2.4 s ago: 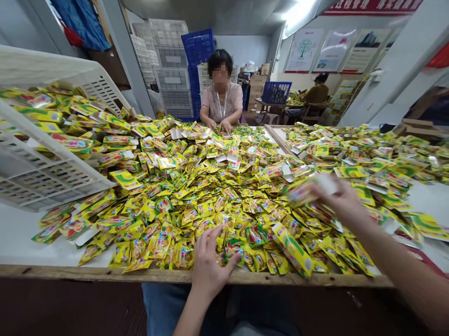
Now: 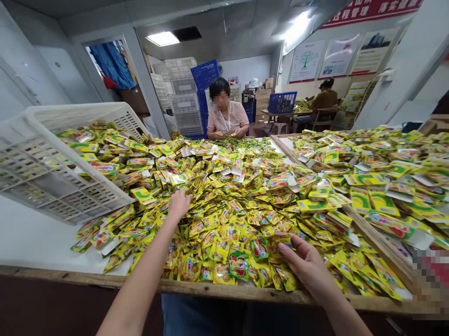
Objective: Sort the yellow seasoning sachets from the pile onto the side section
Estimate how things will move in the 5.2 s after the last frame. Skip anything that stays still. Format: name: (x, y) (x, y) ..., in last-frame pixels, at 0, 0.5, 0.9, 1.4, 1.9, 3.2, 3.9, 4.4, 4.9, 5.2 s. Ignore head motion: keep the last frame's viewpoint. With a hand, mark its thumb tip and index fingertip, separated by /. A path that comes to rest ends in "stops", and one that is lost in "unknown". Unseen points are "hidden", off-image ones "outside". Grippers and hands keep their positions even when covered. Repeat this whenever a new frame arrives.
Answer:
small yellow-green carton: (299, 263) (299, 263) (299, 263) (299, 260) (280, 234) (246, 253) (245, 248) (247, 253) hidden hidden
yellow seasoning sachet: (281, 242) (277, 245) (263, 242) hidden hidden hidden hidden hidden hidden hidden
green seasoning sachet: hidden (187, 198) (250, 241) (351, 251) (303, 244) hidden hidden hidden hidden hidden
left hand: (192, 196)/(188, 192) (195, 197)/(194, 196) (247, 236)/(245, 240) (304, 267)/(286, 267) (287, 251)/(275, 233) (253, 260)/(238, 241) (237, 252)/(237, 243) (242, 256)/(241, 249) (191, 231)/(184, 222) (186, 231)/(187, 233)
right hand: (277, 242)/(272, 236) (274, 243)/(271, 239) (263, 242)/(257, 236) (343, 249)/(342, 249) (310, 245)/(303, 240) (248, 255)/(246, 251) (254, 245)/(253, 236) (252, 259)/(253, 246) (291, 178)/(281, 186) (211, 229)/(200, 220)

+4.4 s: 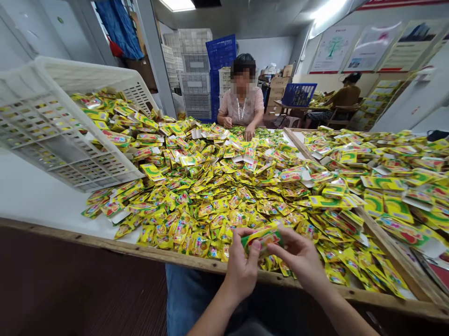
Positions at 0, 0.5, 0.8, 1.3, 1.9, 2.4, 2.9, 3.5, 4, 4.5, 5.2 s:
green seasoning sachet: hidden hidden hidden (206, 212) (251, 220) (306, 231) (317, 229) (306, 217) (284, 212) hidden hidden
yellow seasoning sachet: hidden hidden hidden (229, 205) (256, 215) hidden hidden hidden hidden hidden hidden
small yellow-green carton: hidden hidden hidden hidden hidden hidden (260, 177) (283, 231) (274, 232) (271, 229) (276, 249)
left hand: (256, 241)/(254, 234) (201, 212)/(194, 202) (195, 212)/(195, 214) (207, 213)/(206, 212) (245, 219)/(243, 216) (264, 167)/(256, 165) (258, 187)/(254, 170) (281, 238)/(282, 215) (280, 240)/(269, 214) (277, 238)/(261, 209) (259, 246)/(262, 237)
right hand: (268, 245)/(266, 233) (319, 171)/(304, 178) (219, 212)/(209, 203) (226, 203)/(221, 197) (256, 217)/(252, 211) (307, 230)/(299, 223) (317, 227)/(314, 224) (299, 227)/(296, 216) (291, 220)/(290, 214) (279, 224)/(275, 226) (279, 251)/(283, 226)

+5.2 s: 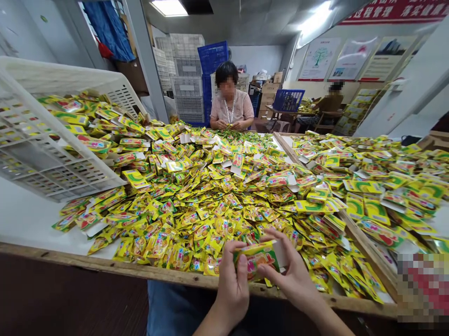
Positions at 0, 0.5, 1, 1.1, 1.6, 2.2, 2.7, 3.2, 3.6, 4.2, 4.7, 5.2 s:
green seasoning sachet: hidden hidden (252, 232) (258, 229) (246, 230) (288, 218) (285, 214) (264, 253) (277, 229) (283, 229) (261, 230) hidden
small yellow-green carton: hidden hidden hidden hidden hidden hidden (258, 194) (259, 231) (264, 244) (240, 247) (246, 251) (237, 253)
left hand: (241, 257)/(244, 246) (220, 251)/(218, 242) (216, 241)/(213, 225) (215, 239)/(215, 224) (246, 257)/(254, 249) (261, 182)/(263, 173) (250, 199)/(258, 201) (249, 230)/(255, 221) (256, 241)/(261, 228) (249, 254)/(233, 227) (247, 258)/(239, 236) (245, 258)/(234, 236)
right hand: (260, 261)/(267, 233) (322, 212)/(310, 207) (253, 237)/(249, 237) (251, 233)/(250, 234) (247, 233)/(243, 231) (286, 217)/(283, 216) (288, 219)/(281, 217) (269, 256)/(261, 244) (280, 237)/(268, 227) (283, 238)/(280, 224) (256, 243)/(262, 232) (246, 252)/(245, 243)

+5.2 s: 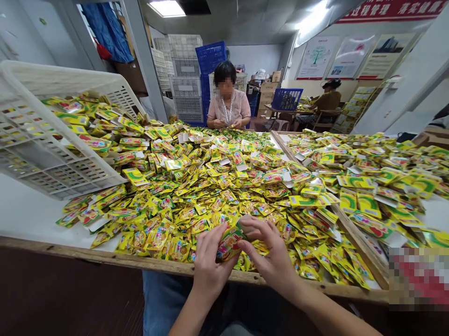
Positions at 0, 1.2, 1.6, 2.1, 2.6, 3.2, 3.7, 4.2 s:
yellow seasoning sachet: hidden hidden hidden (235, 208) (231, 210) (234, 213) (225, 210) hidden
green seasoning sachet: hidden hidden hidden hidden hidden hidden (204, 208) (227, 213)
left hand: (238, 247)/(227, 227) (203, 238)/(200, 231) (198, 242)/(202, 237) (195, 228)/(200, 227) (203, 213)/(204, 210) (192, 211)/(195, 210) (194, 199)/(196, 197) (190, 180)/(193, 179)
right hand: (238, 241)/(238, 233) (353, 177)/(367, 165) (221, 223)/(220, 218) (232, 212)/(232, 212) (229, 207)/(229, 211) (232, 208)/(235, 211) (225, 206)/(225, 209) (224, 211)/(225, 211)

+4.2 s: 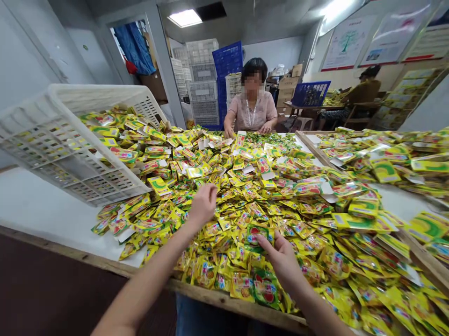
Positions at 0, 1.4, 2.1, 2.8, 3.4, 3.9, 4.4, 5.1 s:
green seasoning sachet: (259, 235) (285, 256) hidden hidden hidden hidden hidden hidden
small yellow-green carton: hidden (254, 267) (260, 291) (258, 271) (274, 292) hidden hidden hidden
green seasoning sachet: (267, 289) (267, 289) (267, 289) (267, 289) (267, 289) (267, 289) (268, 288) (250, 275)
left hand: (214, 192)/(218, 191) (267, 277)/(250, 253) (272, 295)/(254, 271) (259, 282)/(248, 264) (266, 290)/(267, 286) (248, 297)/(243, 282) (262, 286)/(263, 271) (242, 263)/(242, 266)
right hand: (256, 234)/(256, 231) (279, 261)/(273, 249) (267, 286)/(268, 285) (266, 285)/(257, 287) (288, 299)/(286, 284) (437, 208)/outside (313, 271)/(307, 272) (249, 285)/(252, 283)

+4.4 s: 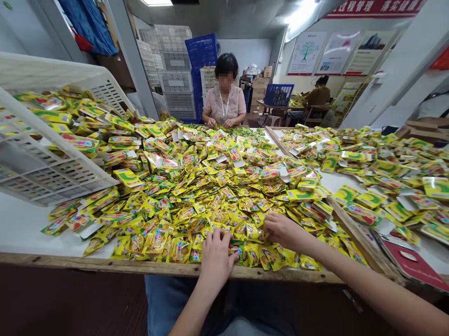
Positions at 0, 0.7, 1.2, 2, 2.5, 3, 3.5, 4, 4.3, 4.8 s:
green seasoning sachet: (235, 253) (215, 240) (250, 231) (242, 211) hidden hidden hidden hidden hidden hidden
small yellow-green carton: (128, 177) (128, 177) (119, 171) (227, 225) (221, 227) (218, 220) (226, 229) hidden hidden hidden
left hand: (231, 253)/(232, 241) (212, 234)/(212, 237) (133, 174)/(140, 172) (231, 233)/(226, 211) (232, 235)/(220, 213) (220, 226)/(211, 212) (225, 230)/(223, 233) (233, 240)/(230, 238) (236, 244)/(234, 243) (230, 228)/(234, 225)
right hand: (270, 234)/(265, 236) (216, 247)/(220, 248) (249, 232)/(251, 237) (238, 220)/(238, 222) (227, 217)/(228, 218) (223, 220)/(220, 222) (237, 235)/(244, 216) (361, 167)/(365, 166) (267, 187)/(267, 184) (258, 193)/(249, 191)

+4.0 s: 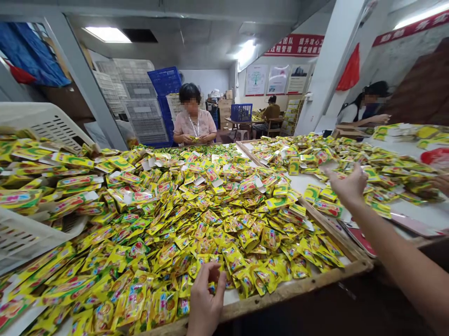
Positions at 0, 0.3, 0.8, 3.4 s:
yellow seasoning sachet: hidden hidden (233, 206) (230, 227)
left hand: (223, 272)/(220, 270) (227, 276)/(226, 275) (218, 259)/(222, 253) (181, 228)/(178, 216)
right hand: (315, 172)/(318, 170) (248, 202)/(247, 198) (240, 211)/(231, 210) (225, 226)/(223, 226)

